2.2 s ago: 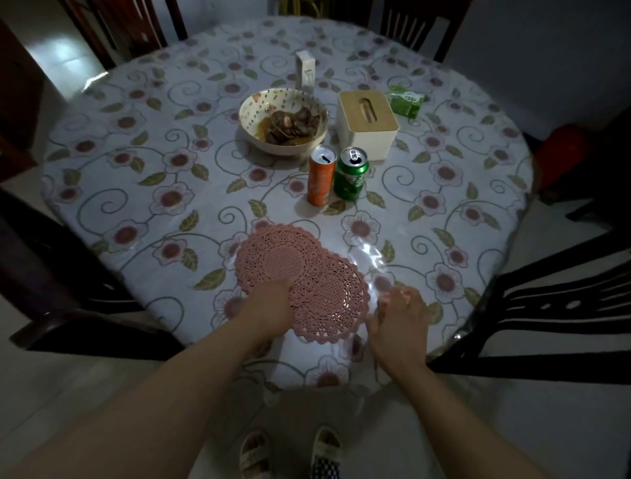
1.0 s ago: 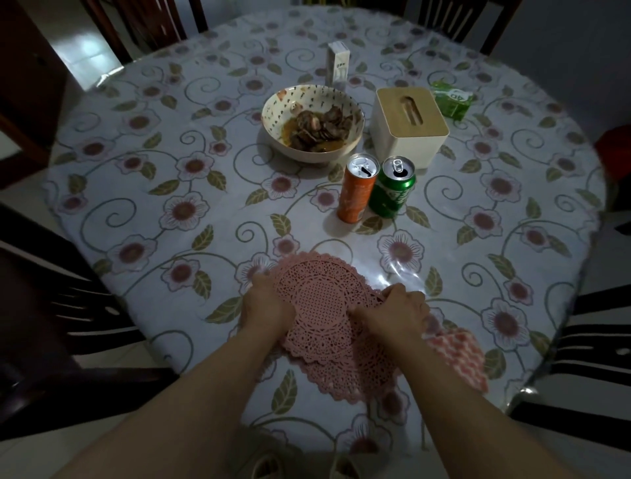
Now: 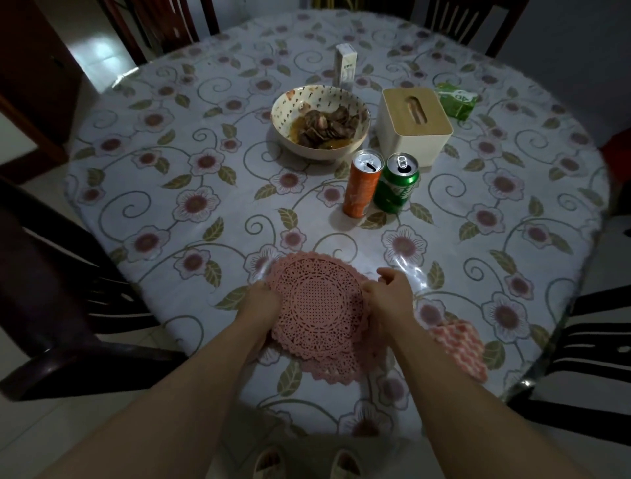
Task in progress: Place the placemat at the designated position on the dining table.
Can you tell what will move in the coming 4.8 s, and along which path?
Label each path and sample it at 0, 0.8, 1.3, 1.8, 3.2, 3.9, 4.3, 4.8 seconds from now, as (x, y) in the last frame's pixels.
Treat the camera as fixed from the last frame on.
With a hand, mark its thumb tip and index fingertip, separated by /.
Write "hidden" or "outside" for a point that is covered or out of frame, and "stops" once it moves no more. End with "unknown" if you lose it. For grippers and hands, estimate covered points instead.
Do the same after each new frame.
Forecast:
pink lace placemat: (317, 301) (324, 282) (270, 226) (247, 186) hidden (236, 200) stops
pink lace placemat: hidden hidden hidden (123, 188) (235, 152) (525, 198) (512, 209) (502, 227)
pink lace placemat: hidden hidden hidden hidden (231, 183) (462, 213) (462, 204) (489, 204)
pink lace placemat: (340, 361) (337, 362) (269, 317) hidden (243, 217) (435, 157) (438, 159) (467, 158)
left hand: (276, 302)/(278, 289) (298, 294)/(288, 280) (178, 224)/(195, 217) (6, 152)/(21, 142) (165, 159)/(172, 138) (419, 201)/(425, 165) (432, 195)/(427, 168) (462, 193)/(461, 157)
right hand: (361, 282)/(372, 272) (355, 268)/(372, 266) (321, 187)/(321, 187) (270, 186)/(274, 177) (273, 131)/(288, 133) outside/(621, 193) (570, 213)/(579, 195) (573, 229)/(569, 228)

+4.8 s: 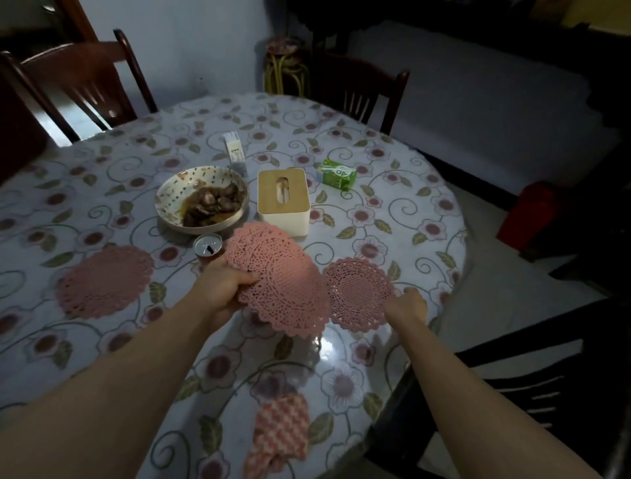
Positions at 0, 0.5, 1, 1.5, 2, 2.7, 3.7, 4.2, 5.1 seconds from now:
pink lace placemat: (286, 286) (374, 290) (592, 291) (612, 234) (546, 143) (423, 94) (315, 141) (316, 146) (316, 146)
pink lace placemat: (259, 249) (340, 230) (530, 227) (556, 194) (507, 123) (400, 108) (327, 131) (334, 88) (287, 23)
left hand: (255, 279)/(261, 246) (324, 274)/(336, 251) (514, 257)/(539, 259) (549, 218)/(547, 211) (503, 141)/(502, 131) (397, 118)/(386, 109) (333, 131)/(320, 128) (341, 93)/(329, 86) (293, 35)/(295, 28)
right hand: (390, 300)/(396, 297) (410, 290)/(414, 283) (627, 279)/(625, 270) (630, 217)/(621, 207) (563, 133)/(546, 126) (429, 84)/(423, 82) (317, 126)/(311, 132) (334, 80)/(333, 86) (283, 20)/(283, 13)

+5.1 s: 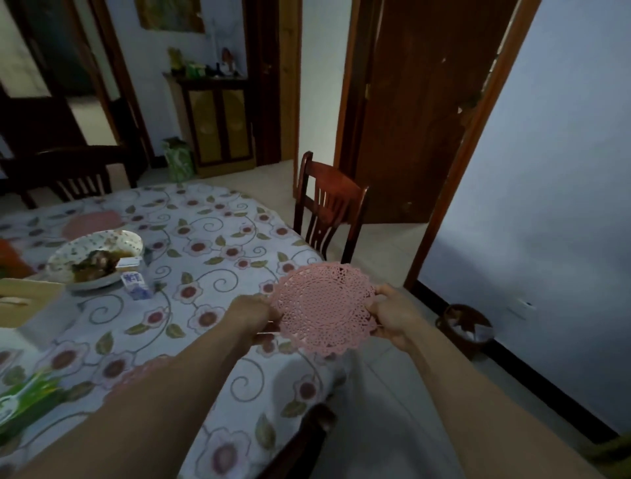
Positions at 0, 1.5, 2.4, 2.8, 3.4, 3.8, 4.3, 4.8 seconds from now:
pink lace placemat: (323, 306) (250, 247) stops
left hand: (278, 316)/(280, 314) (250, 247)/(250, 243) (290, 204)/(286, 206) (305, 174)/(309, 172) (263, 166)/(262, 167) (244, 156)/(247, 152) (250, 146)/(250, 145) (224, 148)/(223, 155)
right hand: (370, 309)/(364, 300) (268, 233)/(260, 232) (306, 203)/(292, 195) (321, 165)/(307, 161) (276, 151)/(261, 150) (242, 144)/(225, 145) (230, 141)/(214, 145) (204, 145)/(186, 151)

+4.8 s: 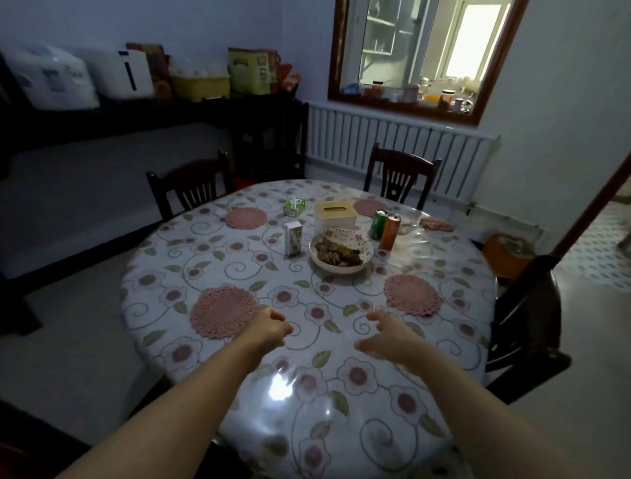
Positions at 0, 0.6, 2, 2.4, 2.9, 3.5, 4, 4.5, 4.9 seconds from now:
left hand: (292, 325)/(287, 318) (413, 333)/(393, 327) outside outside outside outside outside outside outside
right hand: (354, 343)/(366, 314) (469, 330)/(463, 307) outside outside outside outside outside outside (480, 469)/(432, 398)

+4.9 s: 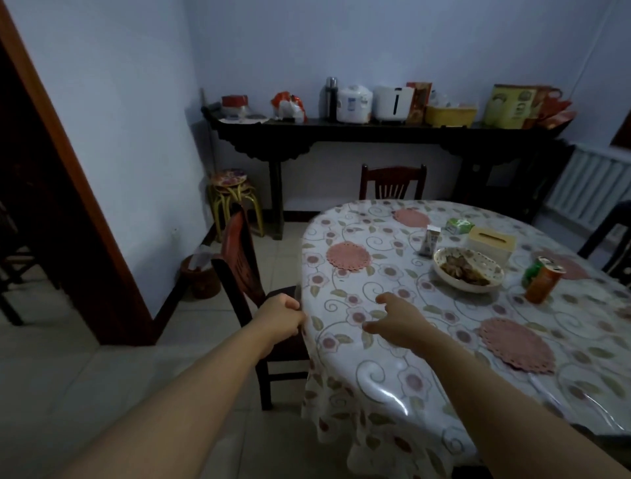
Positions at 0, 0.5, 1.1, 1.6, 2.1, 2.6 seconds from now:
left hand: (307, 313)/(301, 303) (333, 257)/(328, 257) (334, 254)/(330, 251) (328, 262)/(324, 258) (329, 262)/(323, 257) (335, 262)/(329, 257)
right hand: (362, 324)/(376, 296) (358, 262)/(368, 256) (359, 260)/(372, 257) (368, 268)/(370, 270) (351, 275)/(349, 271) (352, 277)/(361, 266)

